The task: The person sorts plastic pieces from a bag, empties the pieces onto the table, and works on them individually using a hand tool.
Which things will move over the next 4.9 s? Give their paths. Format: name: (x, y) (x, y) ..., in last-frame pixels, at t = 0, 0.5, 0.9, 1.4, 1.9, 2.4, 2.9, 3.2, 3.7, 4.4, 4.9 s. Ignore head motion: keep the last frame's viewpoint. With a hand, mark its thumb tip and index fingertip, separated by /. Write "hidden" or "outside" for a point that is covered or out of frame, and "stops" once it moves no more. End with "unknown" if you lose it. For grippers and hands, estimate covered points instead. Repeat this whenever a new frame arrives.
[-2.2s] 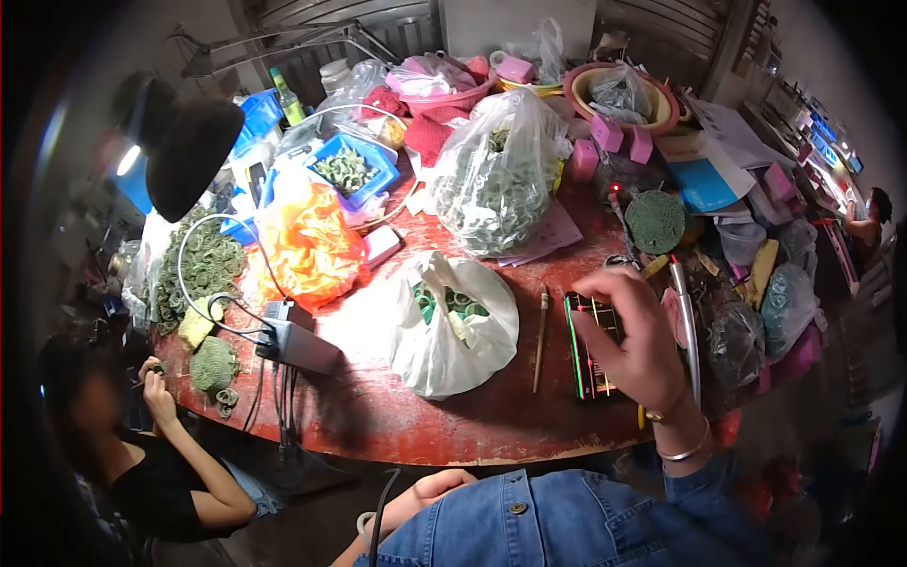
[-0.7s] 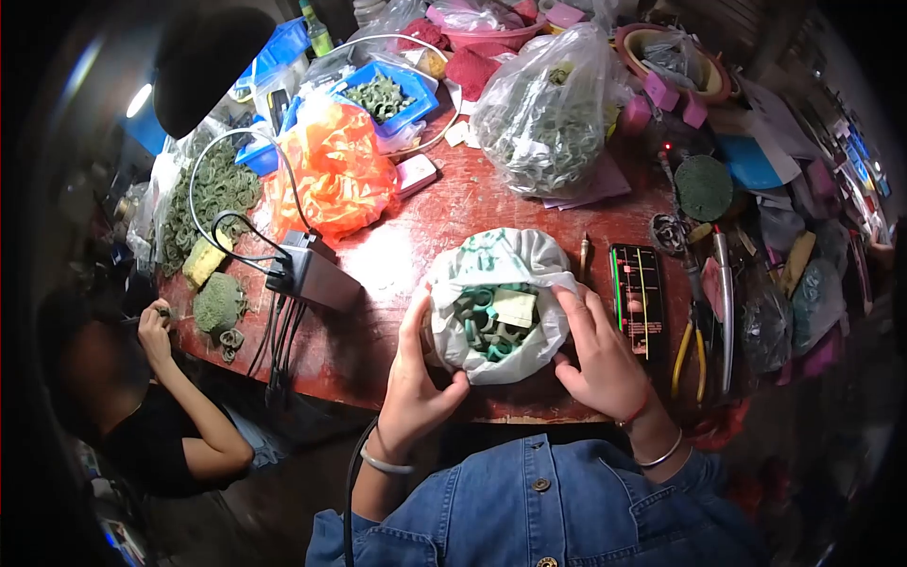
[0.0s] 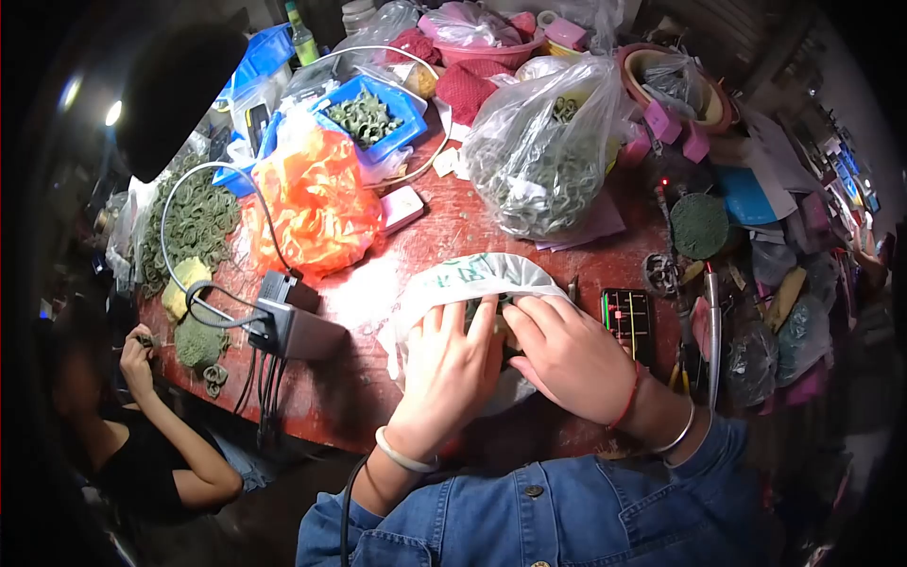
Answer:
white plastic bag of green rings: (482, 323) (470, 304) (476, 308) (482, 316) (483, 321) (483, 334) stops
small cream paper label: (502, 335) (502, 335) (502, 335) (512, 342) (522, 349) hidden hidden hidden hidden hidden hidden
handful of olive green rings: hidden hidden hidden hidden (466, 288) (484, 289) (490, 280) (474, 283) (477, 283) (473, 285) (476, 295)
left hand: (493, 338)/(487, 292) (479, 306)/(452, 244) (467, 306)/(452, 267) (478, 308)/(460, 270) (464, 303)/(456, 285) (449, 298)/(459, 278) (434, 278)/(456, 264) (424, 266)/(455, 258) (443, 281)/(456, 267) (459, 290)/(466, 275) (465, 302)/(467, 295)
right hand: (523, 358)/(513, 311) (502, 338)/(473, 258) (507, 328)/(481, 263) (512, 333)/(489, 278) (501, 326)/(485, 280) (501, 316)/(489, 288) (500, 294)/(491, 279) (497, 294)/(487, 279) (502, 297)/(486, 275) (489, 299)/(484, 276) (487, 304)/(487, 278)

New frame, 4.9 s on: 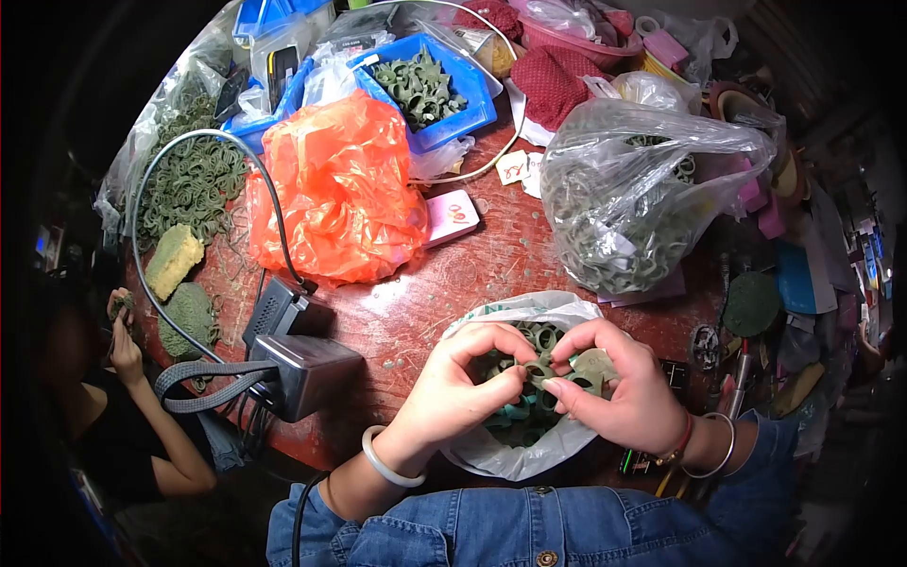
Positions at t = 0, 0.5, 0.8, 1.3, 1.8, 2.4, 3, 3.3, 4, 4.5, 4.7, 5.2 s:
white plastic bag of green rings: (522, 397) (522, 397) (522, 397) (522, 397) (522, 397) (522, 397) (522, 397) (530, 381) (539, 377) (536, 375) (538, 376) (528, 377)
small cream paper label: hidden hidden hidden hidden hidden hidden hidden hidden (590, 386) (592, 361) (563, 361) (547, 367)
handful of olive green rings: (539, 371) (545, 368) (545, 366) (543, 364) (539, 358) (512, 341) (499, 332) (519, 354) hidden hidden hidden hidden
left hand: (523, 376)/(526, 365) (524, 367)/(530, 363) (526, 367)/(532, 363) (527, 365)/(532, 363) (490, 335)/(521, 315) (458, 302)/(519, 303) (431, 288)/(511, 293) (494, 350)/(495, 339) (511, 424)/(513, 314) (501, 409)/(520, 345) (506, 367)/(511, 325) (470, 346)/(487, 312)
right hand: (552, 390)/(559, 361) (559, 383)/(571, 357) (558, 381)/(571, 359) (557, 381)/(571, 358) (567, 383)/(578, 357) (547, 436)/(524, 372) (527, 442)/(509, 377) (545, 426)/(542, 370) (564, 411)/(561, 322) (568, 396)/(572, 324) (568, 419)/(557, 351) (565, 424)/(549, 351)

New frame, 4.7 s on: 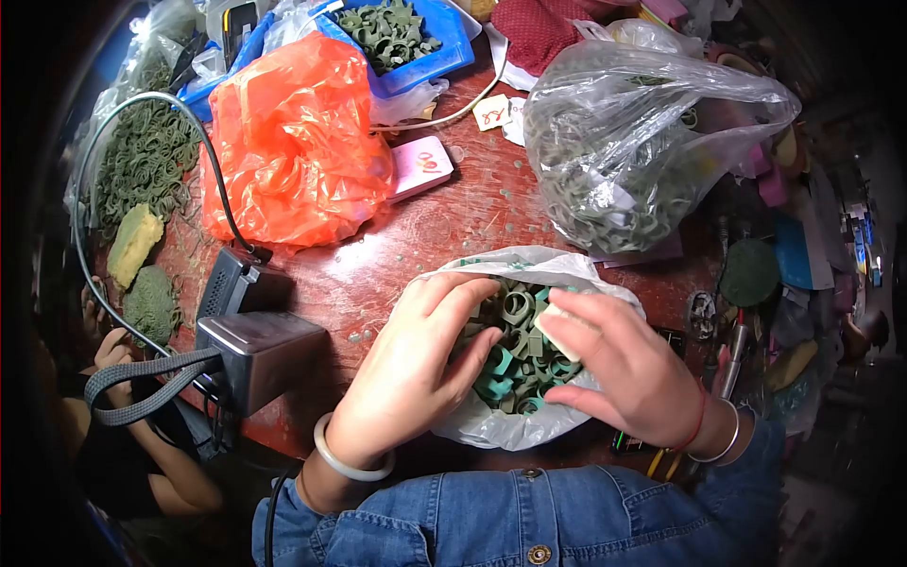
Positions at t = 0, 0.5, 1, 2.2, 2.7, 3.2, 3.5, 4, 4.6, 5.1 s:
small cream paper label: (556, 333) (536, 340) hidden (530, 300) stops
teal plastic ring: hidden hidden hidden (551, 358) (551, 359) (544, 349) (507, 327) (520, 323) hidden hidden
left hand: (487, 339)/(493, 289) (444, 316)/(463, 275) (448, 311)/(474, 287) (536, 380)/(535, 366) (536, 384)/(540, 368) (527, 370)/(530, 354) (495, 333)/(501, 327) (495, 325)/(509, 340) (480, 328)/(415, 300) (452, 307)/(452, 265)
right hand: (560, 398)/(548, 321) (556, 403)/(538, 320) (540, 386)/(528, 358) (566, 369)/(576, 351) (566, 370)/(572, 355) (573, 378)/(578, 363) (562, 371)/(566, 325) (553, 359)/(560, 333) (553, 385)/(553, 335) (524, 419)/(509, 323)

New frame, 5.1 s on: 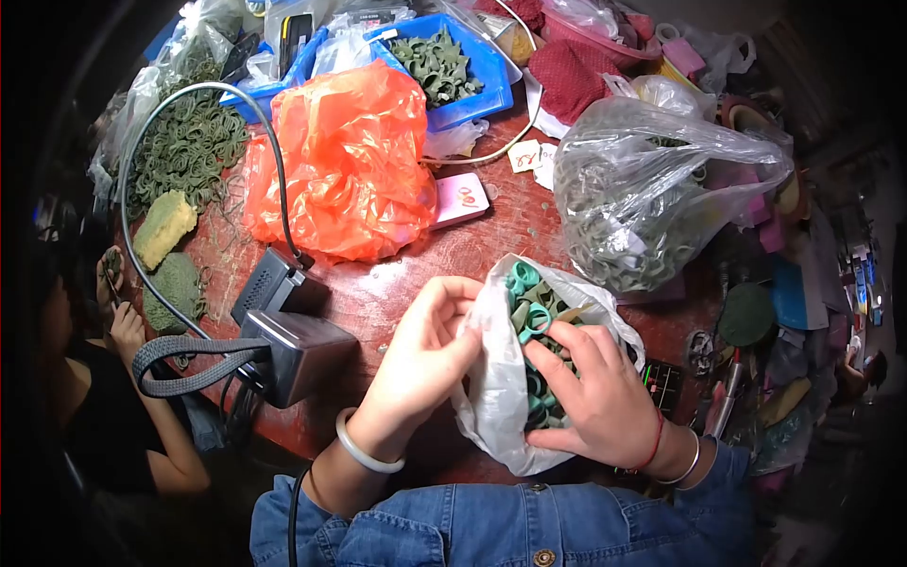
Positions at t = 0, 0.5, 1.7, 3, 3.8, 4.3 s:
white plastic bag of green rings: (541, 361) (542, 354) (539, 350) (555, 358) (559, 359) (558, 370)
pink mold block marked 100: (461, 198) (461, 198) (461, 198) (461, 198) (487, 228) (605, 302)
left hand: (482, 328)/(484, 291) (512, 372)/(499, 295) (450, 328)/(463, 294) (495, 350)/(491, 332) (490, 316)/(471, 297) (486, 311)/(482, 314)
right hand: (535, 433)/(532, 345) (556, 385)/(566, 343) (523, 408)/(506, 338) (579, 392)/(569, 347) (504, 247)/(499, 202) (621, 342)/(646, 278)

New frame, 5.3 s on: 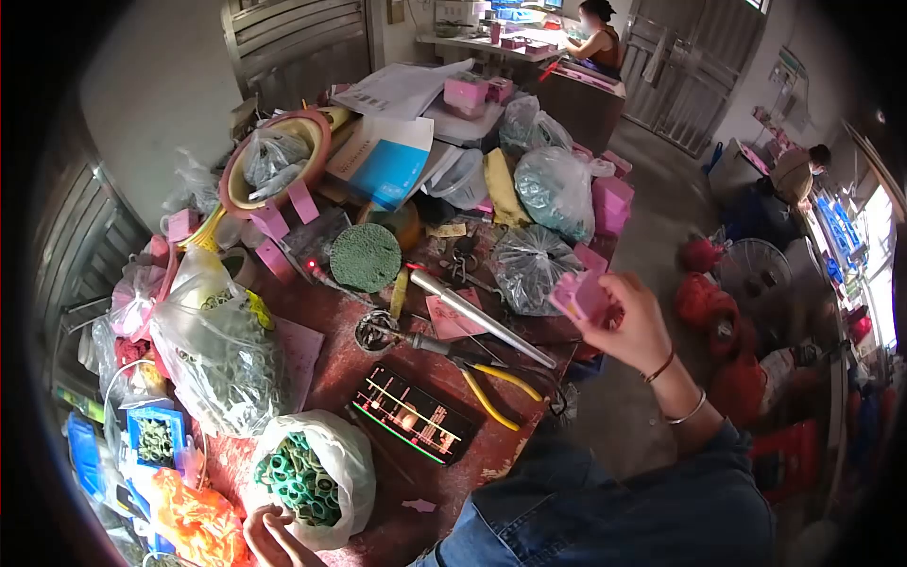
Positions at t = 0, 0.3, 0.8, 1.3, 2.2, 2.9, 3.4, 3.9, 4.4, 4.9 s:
pink mold block marked 100: (581, 299) (576, 325) (580, 297) stops
pink mold block: (591, 259) (591, 259) (591, 259) (591, 259) (591, 259) (620, 253) (620, 248) (606, 247) stops
knotted clear bag of teal pieces: (556, 191) (556, 191) (556, 191) (556, 191) (556, 191) (556, 191) (556, 191) (556, 191) (556, 191) (548, 145)
left hand: (280, 516)/(280, 510) (331, 521)/(326, 512) (441, 513)/(435, 507) (401, 508)/(398, 499) (403, 514)/(399, 504) stops
right hand: (580, 329)/(596, 292) (584, 347)/(580, 312) (514, 446)/(505, 419) (578, 313)/(577, 301) (605, 284)/(595, 266) (615, 269)/(637, 249) (612, 261)/(636, 240) (600, 255)/(614, 242) (584, 228)/(603, 204) (567, 115)/(570, 129)

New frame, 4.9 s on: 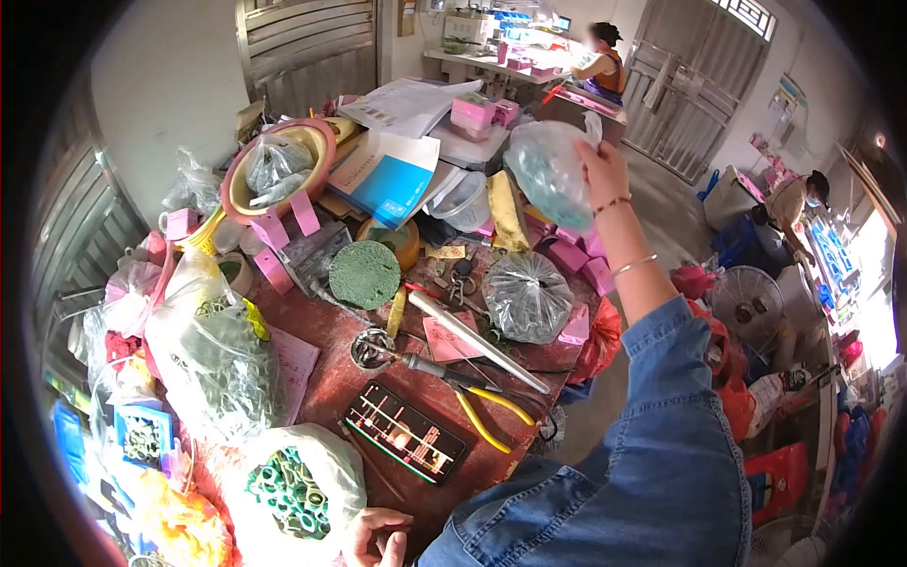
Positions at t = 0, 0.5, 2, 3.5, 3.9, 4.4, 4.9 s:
white plastic bag of green rings: (295, 492) (295, 492) (295, 492) (286, 502) (283, 502) (282, 508) (266, 517)
knotted clear bag of teal pieces: (551, 173) (543, 191) stops
left hand: (395, 529)/(396, 520) (390, 541)/(390, 533) (392, 543)/(398, 537) (327, 529)/(254, 498) (313, 526)/(262, 505) (293, 527)/(273, 521) (293, 530)/(278, 521)
right hand: (572, 145)/(574, 158) (593, 283)/(603, 268) (589, 274)/(604, 256) (318, 516)/(254, 491) (315, 506)/(255, 490) (319, 509)/(270, 498) (293, 523)/(262, 512)

